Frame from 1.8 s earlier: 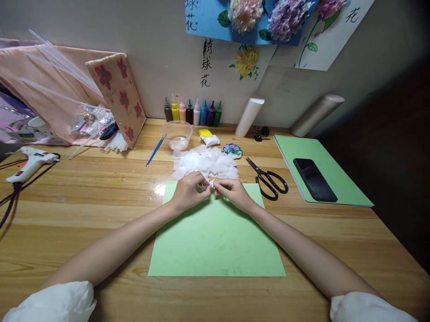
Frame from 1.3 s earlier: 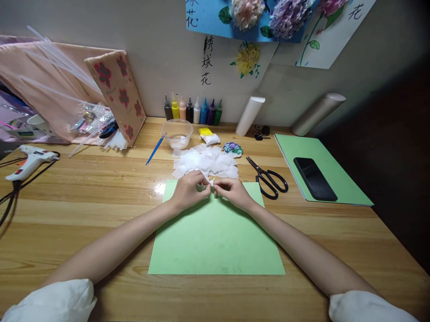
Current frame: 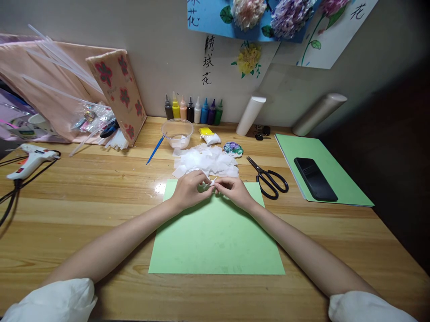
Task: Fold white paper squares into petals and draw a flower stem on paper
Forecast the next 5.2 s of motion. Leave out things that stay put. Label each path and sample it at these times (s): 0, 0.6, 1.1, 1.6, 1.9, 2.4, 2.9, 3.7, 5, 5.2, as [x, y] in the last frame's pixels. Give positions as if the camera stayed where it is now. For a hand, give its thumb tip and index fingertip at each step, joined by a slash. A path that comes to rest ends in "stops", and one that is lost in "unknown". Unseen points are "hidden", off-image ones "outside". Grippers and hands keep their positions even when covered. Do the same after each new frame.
left hand: [211, 186]/[209, 186] [190, 162]/[189, 165] [214, 186]/[214, 180] [212, 185]/[214, 182] [212, 185]/[215, 182] [212, 183]/[212, 183] [194, 164]/[195, 165] [212, 185]/[214, 182] stops

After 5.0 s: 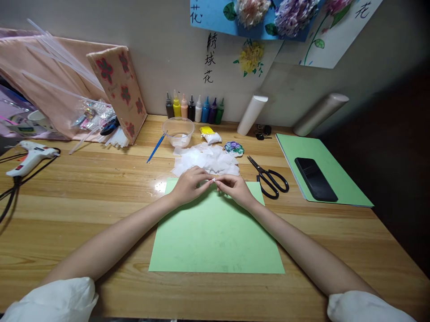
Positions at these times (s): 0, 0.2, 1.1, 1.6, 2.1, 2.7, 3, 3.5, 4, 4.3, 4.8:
left hand: [213, 182]/[216, 181] [213, 182]/[216, 181] [214, 183]/[216, 182] [213, 185]/[215, 185] [193, 163]/[195, 163] [211, 181]/[215, 178] [212, 181]/[213, 179] [212, 182]/[213, 182] [211, 183]/[214, 182] [211, 180]/[211, 181] [195, 162]/[195, 166]
right hand: [216, 183]/[212, 183] [216, 183]/[212, 183] [216, 183]/[212, 183] [215, 185]/[212, 187] [216, 183]/[215, 186] [215, 183]/[213, 184] [216, 183]/[213, 184] [215, 183]/[213, 185] [215, 183]/[213, 185] [216, 183]/[215, 186] [221, 178]/[222, 175]

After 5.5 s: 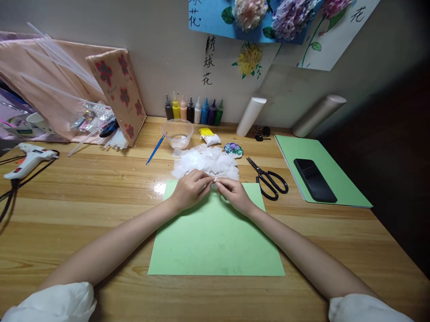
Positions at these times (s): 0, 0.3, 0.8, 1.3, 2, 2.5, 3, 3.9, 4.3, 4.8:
pile of white paper squares: [206, 161] [206, 161] [206, 161] [206, 161] [206, 161] [206, 161] [206, 159] [193, 146] [189, 151] [191, 148]
left hand: [210, 184]/[215, 180] [211, 185]/[213, 182] [211, 186]/[212, 185] [211, 185]/[211, 186] [213, 187]/[212, 185] [199, 169]/[199, 172] [200, 180]/[191, 150] [187, 157]/[189, 145] [193, 190]/[194, 169] [177, 197]/[164, 179]
right hand: [217, 184]/[212, 190] [216, 184]/[218, 195] [215, 186]/[219, 197] [214, 187]/[211, 192] [215, 186]/[211, 191] [218, 182]/[215, 190] [217, 187]/[221, 159] [201, 153]/[197, 150] [212, 195]/[203, 175] [219, 146]/[216, 148]

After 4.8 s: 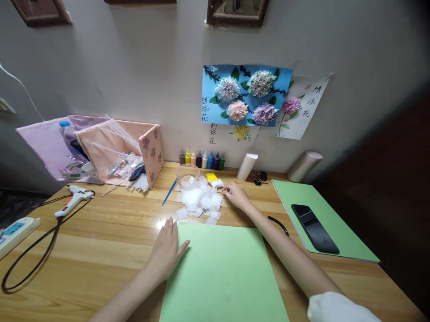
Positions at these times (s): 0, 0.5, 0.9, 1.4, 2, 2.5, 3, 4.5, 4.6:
light green paper sheet: [222, 277] [222, 277] [225, 279] [226, 295] [221, 274] [214, 268] stops
left hand: [188, 238]/[178, 219] [202, 217]/[195, 202] [205, 239]/[205, 224] [201, 248]/[194, 236] [194, 233]/[190, 227] [208, 264]/[211, 232] [207, 265]/[211, 232] [96, 223]/[104, 214] [96, 224]/[105, 215]
right hand: [224, 191]/[222, 192] [220, 187]/[219, 187] [246, 241]/[242, 229] [242, 235]/[244, 240] [238, 228]/[242, 233] [233, 224]/[235, 227] [219, 263]/[214, 235] [70, 187]/[72, 185] [70, 186]/[73, 184]

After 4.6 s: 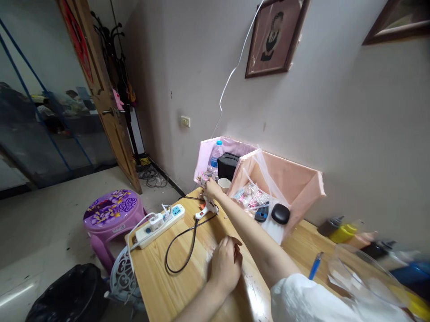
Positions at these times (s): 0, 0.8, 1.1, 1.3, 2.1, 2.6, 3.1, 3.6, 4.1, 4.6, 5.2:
roll of tape with printed label: [203, 182] [204, 181] [202, 190] [215, 202] outside hidden hidden hidden hidden hidden hidden
left hand: [233, 252]/[242, 247] [233, 249]/[240, 249] [233, 251]/[240, 250] [235, 253]/[242, 252] outside/[375, 318] unknown
right hand: [205, 188]/[205, 186] [205, 189]/[205, 190] [207, 202]/[204, 203] [223, 218]/[217, 217] outside unknown

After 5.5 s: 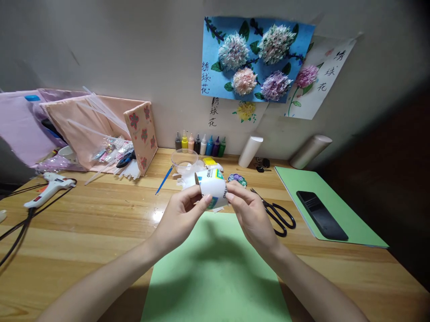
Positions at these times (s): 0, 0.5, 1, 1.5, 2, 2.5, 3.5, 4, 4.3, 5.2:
roll of tape with printed label: [212, 189] [213, 189] [213, 190] [214, 191] [216, 192] [214, 186] [214, 188] [215, 191] [205, 191] [222, 195]
left hand: [214, 197]/[220, 187] [214, 196]/[221, 187] [216, 199]/[222, 189] [215, 197]/[221, 187] [218, 203]/[224, 192] [216, 201]/[224, 191] [209, 196]/[221, 185] [207, 197]/[221, 197] [200, 189]/[210, 194] [220, 210]/[219, 223]
right hand: [225, 193]/[215, 188] [226, 193]/[215, 195] [228, 193]/[227, 209] [226, 194]/[220, 201] [229, 196]/[226, 210] [228, 196]/[223, 206] [220, 207]/[215, 215] [217, 217]/[209, 215] [213, 217]/[203, 216] [223, 212]/[207, 189]

